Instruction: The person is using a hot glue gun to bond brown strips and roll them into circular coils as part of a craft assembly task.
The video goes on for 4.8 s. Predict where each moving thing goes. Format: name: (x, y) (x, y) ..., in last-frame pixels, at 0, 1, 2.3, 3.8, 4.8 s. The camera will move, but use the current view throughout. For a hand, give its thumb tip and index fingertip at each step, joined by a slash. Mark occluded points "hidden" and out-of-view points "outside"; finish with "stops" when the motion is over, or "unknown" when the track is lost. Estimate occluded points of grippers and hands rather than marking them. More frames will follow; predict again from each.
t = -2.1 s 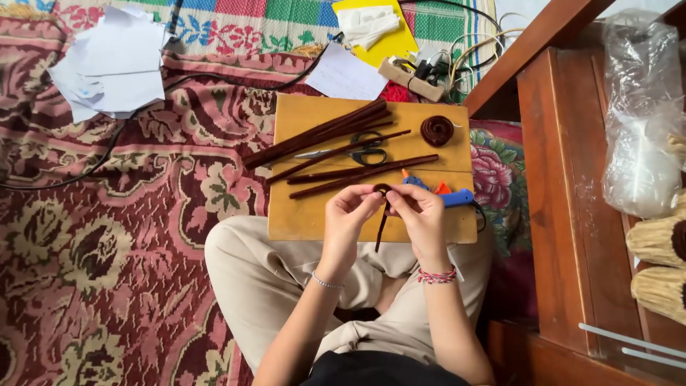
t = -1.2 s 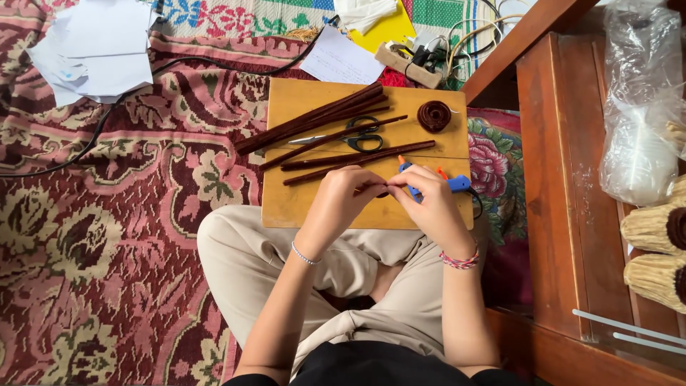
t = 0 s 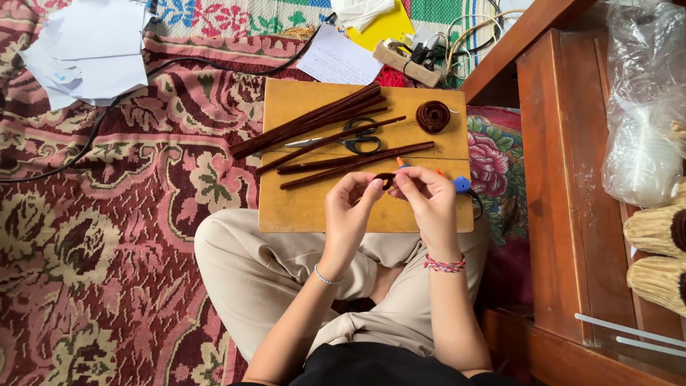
brown pipe cleaner coil: (385, 181) (384, 191) (377, 179) (392, 197) (393, 178)
left hand: (380, 181)/(378, 178) (383, 190)/(384, 181) (367, 175)/(368, 185) (385, 196)/(388, 198) (383, 181)/(383, 176)
right hand: (400, 175)/(396, 174) (390, 187)/(385, 186) (382, 179)/(376, 176) (402, 189)/(398, 191) (408, 174)/(403, 171)

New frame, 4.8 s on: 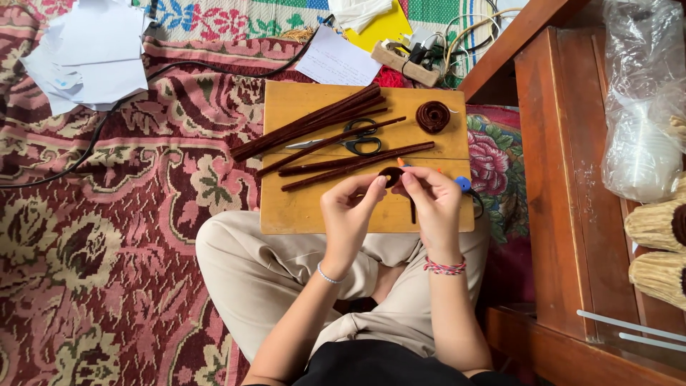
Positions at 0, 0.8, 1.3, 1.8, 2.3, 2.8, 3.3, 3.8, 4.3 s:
brown pipe cleaner coil: (391, 177) (398, 187) (392, 185) (389, 179) (393, 181) (391, 185) (382, 193) (379, 173) (378, 174)
left hand: (382, 181)/(382, 175) (395, 188)/(396, 173) (388, 188)/(383, 182) (386, 182)/(382, 175) (384, 187)/(382, 181) (392, 190)/(387, 176) (373, 192)/(376, 188) (370, 175)/(369, 171) (372, 178)/(370, 171)
right hand: (407, 173)/(401, 170) (403, 181)/(401, 179) (405, 174)/(402, 174) (403, 174)/(393, 168) (400, 177)/(397, 167) (397, 180)/(392, 179) (395, 184)/(387, 185) (390, 172)/(389, 168) (390, 169)/(383, 168)

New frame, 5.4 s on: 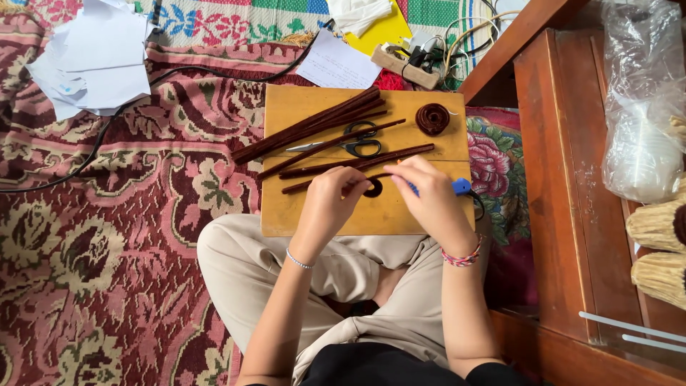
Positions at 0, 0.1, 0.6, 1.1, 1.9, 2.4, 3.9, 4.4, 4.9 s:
brown pipe cleaner coil: (372, 187) (373, 181) (385, 170) (386, 183) (387, 182) (383, 187) (386, 192) stops
blue hot glue gun: (427, 190) (427, 190) (427, 190) (427, 190) (427, 190) (427, 190) (435, 213) stops
left hand: (365, 187)/(366, 183) (368, 179)/(367, 177) (375, 174)/(375, 170) (386, 183)/(380, 182) (389, 182)/(383, 177) (378, 179)/(379, 176) (378, 186)/(383, 185) stops
right hand: (395, 177)/(385, 172) (398, 174)/(387, 165) (398, 173)/(386, 159) (395, 175)/(384, 172) (397, 177)/(388, 175) (424, 173)/(408, 163) (431, 193)/(429, 193) (432, 191)/(432, 192) (432, 191)/(434, 193)

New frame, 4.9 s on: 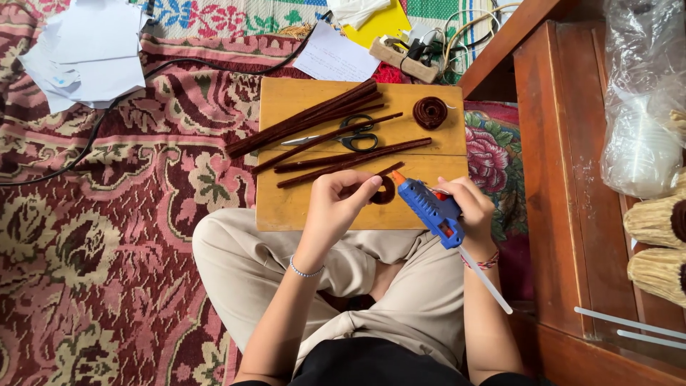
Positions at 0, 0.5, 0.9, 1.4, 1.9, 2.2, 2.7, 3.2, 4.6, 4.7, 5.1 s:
brown pipe cleaner coil: (382, 189) (382, 190) (382, 190) (383, 191) (381, 189) (374, 183) (354, 167) (378, 177) (392, 177) stops
blue hot glue gun: (434, 209) (433, 210) (436, 210) (436, 209) (453, 196) (420, 191) (403, 195) stops
left hand: (373, 184)/(379, 182) (375, 185)/(380, 183) (374, 185)/(380, 184) (375, 185)/(380, 183) (373, 185)/(378, 184) (369, 178)/(371, 173) (343, 167)/(345, 159) (368, 179)/(369, 169) (389, 180)/(382, 158) (389, 181)/(384, 160) (387, 182)/(388, 161)
right hand: (429, 187)/(431, 189) (428, 188)/(429, 192) (433, 187)/(434, 193) (436, 184)/(435, 191) (446, 179)/(449, 178) (435, 201)/(428, 174) (425, 199)/(407, 168) (387, 179)/(391, 168) (399, 183)/(407, 179) (399, 182)/(406, 178) (395, 184)/(403, 182)

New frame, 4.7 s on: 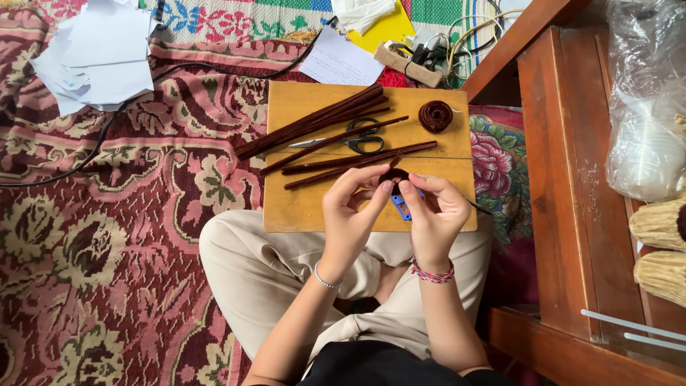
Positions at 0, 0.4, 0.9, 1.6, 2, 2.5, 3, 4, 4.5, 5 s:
brown pipe cleaner coil: (396, 179) (392, 181) (393, 184) (395, 191) (392, 191) (392, 191) (393, 192) (400, 196) (404, 190) (399, 188)
left hand: (394, 182)/(388, 161) (392, 182)/(393, 162) (390, 186)/(393, 168) (383, 188)/(385, 172) (379, 190)/(384, 174) (380, 190)/(384, 174) (382, 191)/(387, 173) (384, 198)/(393, 183) (354, 174)/(311, 133) (382, 182)/(368, 152)

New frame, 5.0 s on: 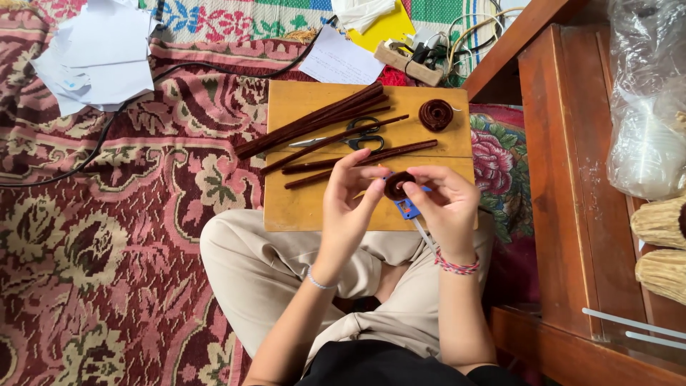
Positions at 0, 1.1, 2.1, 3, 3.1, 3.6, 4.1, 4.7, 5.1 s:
brown pipe cleaner coil: (400, 186) (397, 185) (363, 181) (351, 184) stops
left hand: (383, 180)/(368, 149) (385, 187)/(343, 181) (352, 176)/(327, 162) (344, 179)/(335, 166) (343, 179)/(333, 165) (332, 183)/(331, 164) stops
right hand: (406, 184)/(411, 170) (400, 187)/(408, 171) (369, 180)/(373, 173) (353, 182)/(356, 174) stops

